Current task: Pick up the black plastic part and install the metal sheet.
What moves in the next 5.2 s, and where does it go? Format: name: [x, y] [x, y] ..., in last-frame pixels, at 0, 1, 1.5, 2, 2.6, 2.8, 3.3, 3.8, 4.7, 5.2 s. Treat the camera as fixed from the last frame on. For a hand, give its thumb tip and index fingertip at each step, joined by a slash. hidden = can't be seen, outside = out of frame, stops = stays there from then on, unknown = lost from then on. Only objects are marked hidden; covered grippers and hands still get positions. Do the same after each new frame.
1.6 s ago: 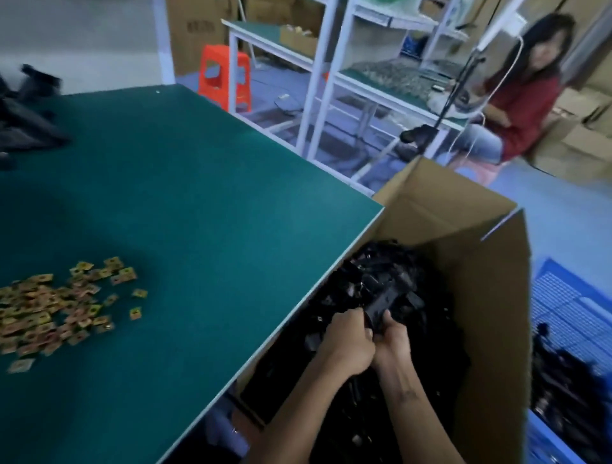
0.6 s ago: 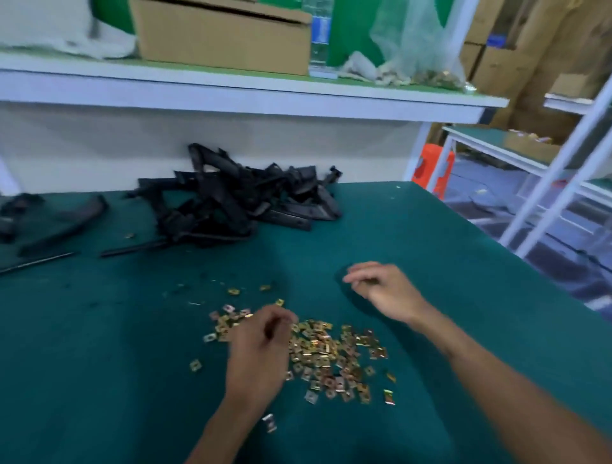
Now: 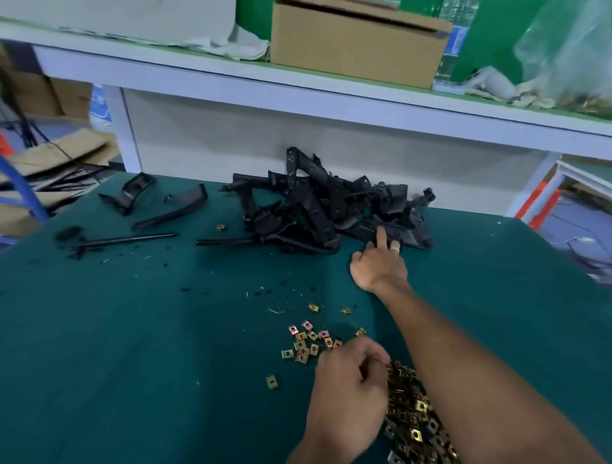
black plastic bracket: [361, 232] [304, 284] [302, 284] [352, 306] [367, 311] [369, 312] [368, 313] [370, 312] [370, 313] [343, 282]
small brass metal clip: hidden hidden hidden hidden hidden hidden [412, 317] [416, 321] [422, 341] [361, 288]
left hand: [375, 357]/[394, 360] [324, 312]/[339, 310] [332, 305]/[330, 347] [382, 339]/[364, 334] [394, 351]/[364, 338] [400, 359]/[364, 333] [402, 360]/[360, 342] [403, 359]/[360, 337] [394, 344]/[360, 345] [356, 316]/[334, 351]
right hand: [359, 251]/[370, 257] [347, 360]/[371, 400] [366, 335]/[357, 314] [391, 324]/[379, 313] [418, 317]/[424, 309] [416, 314]/[418, 309] [415, 311]/[416, 310] [421, 320]/[417, 316] [430, 317]/[422, 338] [368, 366]/[366, 361]

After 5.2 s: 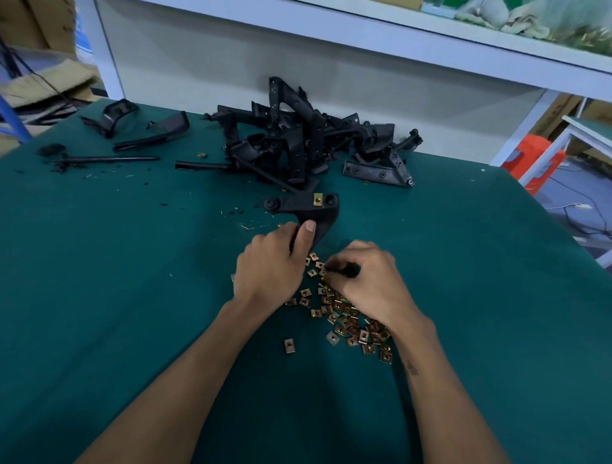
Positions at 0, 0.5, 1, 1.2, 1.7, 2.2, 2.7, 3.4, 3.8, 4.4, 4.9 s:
black plastic bracket: [317, 211] [317, 212] [321, 214] [329, 220] [344, 243] [347, 252] [351, 256] [351, 255] [348, 255] [343, 251] [335, 244]
small brass metal clip: [318, 199] [319, 199] [323, 202] [333, 209] [363, 241] hidden hidden hidden hidden hidden hidden
small brass metal clip: hidden hidden hidden [339, 252] [389, 222] hidden hidden hidden [353, 233] [351, 247] [346, 247]
left hand: [310, 222]/[291, 255] [310, 223]/[290, 255] [314, 225]/[295, 256] [320, 231]/[300, 256] [341, 252]/[313, 262] [351, 269]/[321, 271] [352, 268]/[319, 270] [350, 267]/[317, 271] [352, 265]/[324, 264] stops
right hand: [324, 272]/[322, 268] [325, 269]/[329, 277] [323, 277]/[319, 275] [345, 259]/[337, 253] [385, 232]/[394, 223] [357, 243]/[347, 238] [354, 236]/[360, 221] [355, 237]/[361, 225] [353, 239]/[356, 229] [364, 237]/[347, 233] [372, 224]/[346, 216]

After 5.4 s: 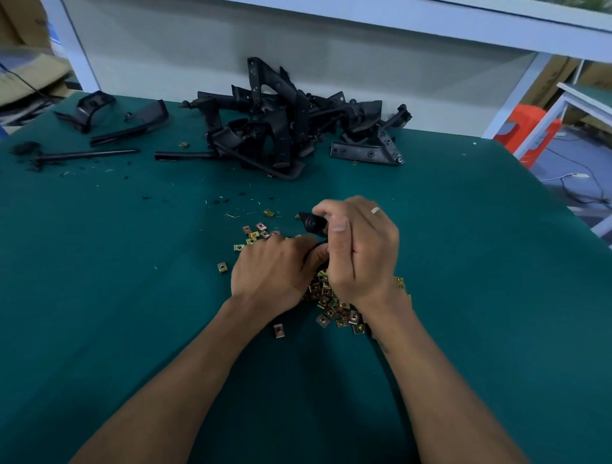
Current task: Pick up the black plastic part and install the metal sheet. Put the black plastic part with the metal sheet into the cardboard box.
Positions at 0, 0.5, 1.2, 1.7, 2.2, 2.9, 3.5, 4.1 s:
black plastic bracket: [315, 225] [251, 186] [596, 347] outside hidden hidden hidden hidden
black plastic bracket: [263, 167] [263, 167] [263, 167] [263, 167] [263, 167] [248, 152] [310, 226] [238, 175]
small brass metal clip: hidden [235, 170] outside hidden hidden hidden hidden hidden
small brass metal clip: [271, 209] [208, 188] outside hidden hidden hidden hidden hidden
left hand: [326, 244]/[304, 257] [244, 195]/[253, 231] [561, 393]/[579, 388] outside [461, 298]/[484, 297] [268, 212]/[280, 216] [291, 200]/[290, 213] [246, 183]/[261, 195]
right hand: [347, 205]/[324, 210] [349, 204]/[331, 207] [538, 395]/[544, 356] outside [495, 307]/[488, 306] [257, 179]/[255, 180] [305, 284]/[307, 304] [307, 237]/[291, 247]

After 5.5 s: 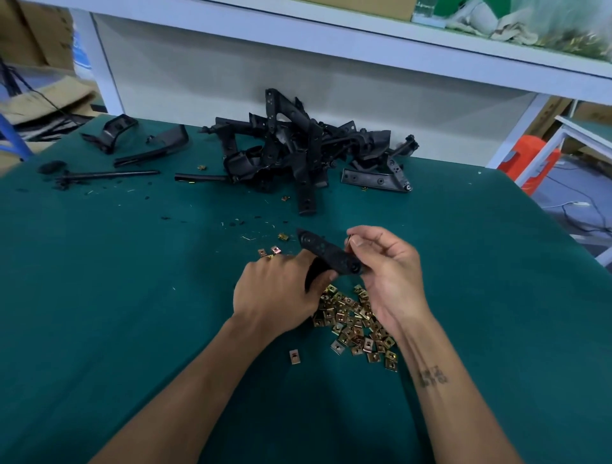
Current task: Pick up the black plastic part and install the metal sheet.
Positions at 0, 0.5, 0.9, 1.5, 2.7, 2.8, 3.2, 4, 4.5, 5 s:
black plastic bracket: [327, 256] [325, 252] [326, 251] [323, 249] [325, 250] [327, 251] [321, 254] [312, 252] [319, 250] [295, 201]
small brass metal clip: [348, 240] [346, 242] [343, 247] [339, 254] [343, 254] [345, 256] hidden hidden hidden [273, 189]
small brass metal clip: hidden hidden hidden hidden [365, 236] [368, 234] [328, 235] [322, 239] [319, 242] [251, 209]
left hand: [335, 271]/[315, 258] [335, 267]/[319, 253] [337, 265]/[317, 259] [332, 264]/[314, 255] [334, 267]/[313, 259] [335, 268]/[312, 261] [337, 271]/[315, 263] [323, 270]/[303, 280] [333, 263]/[310, 261] [287, 212]/[304, 233]
right hand: [350, 244]/[347, 235] [347, 241]/[350, 236] [347, 247]/[349, 248] [346, 244]/[344, 256] [364, 244]/[366, 229] [362, 244]/[366, 227] [327, 240]/[333, 233] [328, 243]/[330, 243] [340, 243]/[322, 234] [291, 275]/[288, 270]

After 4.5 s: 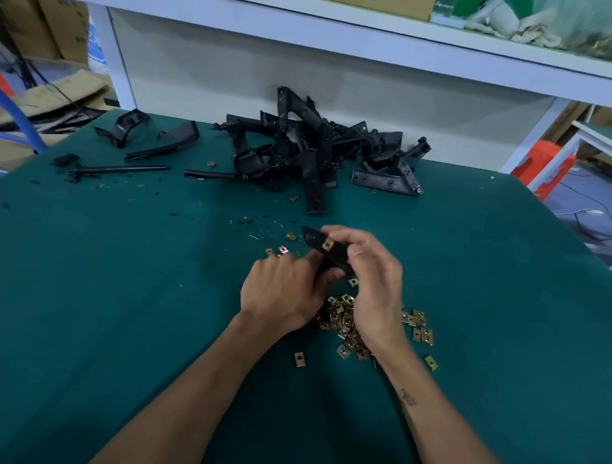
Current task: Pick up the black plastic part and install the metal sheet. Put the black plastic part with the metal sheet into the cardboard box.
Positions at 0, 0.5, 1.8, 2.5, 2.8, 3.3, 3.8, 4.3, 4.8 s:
black plastic bracket: [330, 253] [298, 201] hidden hidden hidden hidden hidden hidden hidden
black plastic bracket: [313, 185] [313, 185] [313, 185] [313, 185] [313, 185] [313, 185] [309, 185] [276, 210] [304, 224]
small brass metal clip: [328, 244] [261, 208] hidden hidden hidden hidden hidden hidden hidden
small brass metal clip: hidden hidden hidden hidden hidden [302, 230] [297, 226] [300, 222] [328, 246]
left hand: [342, 266]/[318, 262] [297, 212]/[313, 234] [587, 456]/outside [297, 252]/[313, 253] [319, 253]/[325, 245] [297, 232]/[310, 230] [297, 225]/[308, 229] [301, 226]/[314, 224] [329, 248]/[335, 263]
right hand: [350, 246]/[332, 236] [299, 276]/[296, 272] outside [351, 284]/[346, 283] [330, 260]/[333, 252] [307, 224]/[304, 218] [303, 204]/[313, 211] [307, 264]/[302, 276] [335, 248]/[331, 241]

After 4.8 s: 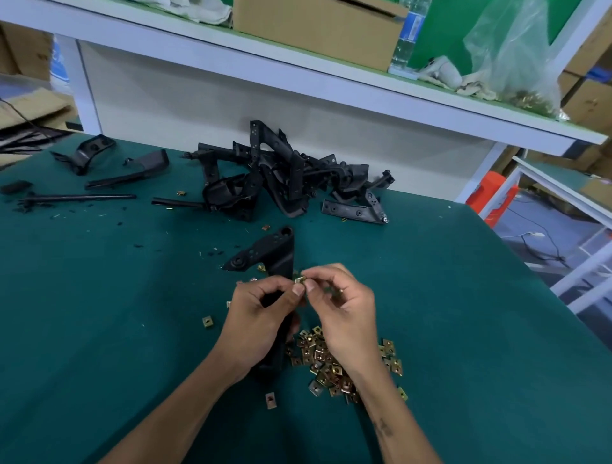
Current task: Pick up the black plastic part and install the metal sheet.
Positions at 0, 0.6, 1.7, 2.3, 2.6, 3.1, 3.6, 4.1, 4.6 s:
black plastic bracket: [275, 258] [297, 275] [322, 292] [318, 291] [315, 287] [317, 287] [316, 289] stops
small brass metal clip: [299, 280] [317, 310] [343, 269] [337, 269] [335, 267] [336, 266] [336, 270] [331, 267] [331, 266]
left hand: [300, 283]/[306, 298] [314, 309]/[315, 325] [326, 333]/[327, 332] [326, 332]/[326, 334] stops
right hand: [306, 282]/[302, 275] [318, 309]/[308, 305] [345, 268]/[341, 259] [338, 270]/[338, 261] [339, 264]/[336, 258] [342, 263]/[338, 257] [341, 268]/[335, 262] [336, 262]/[331, 263] [336, 263]/[332, 263]

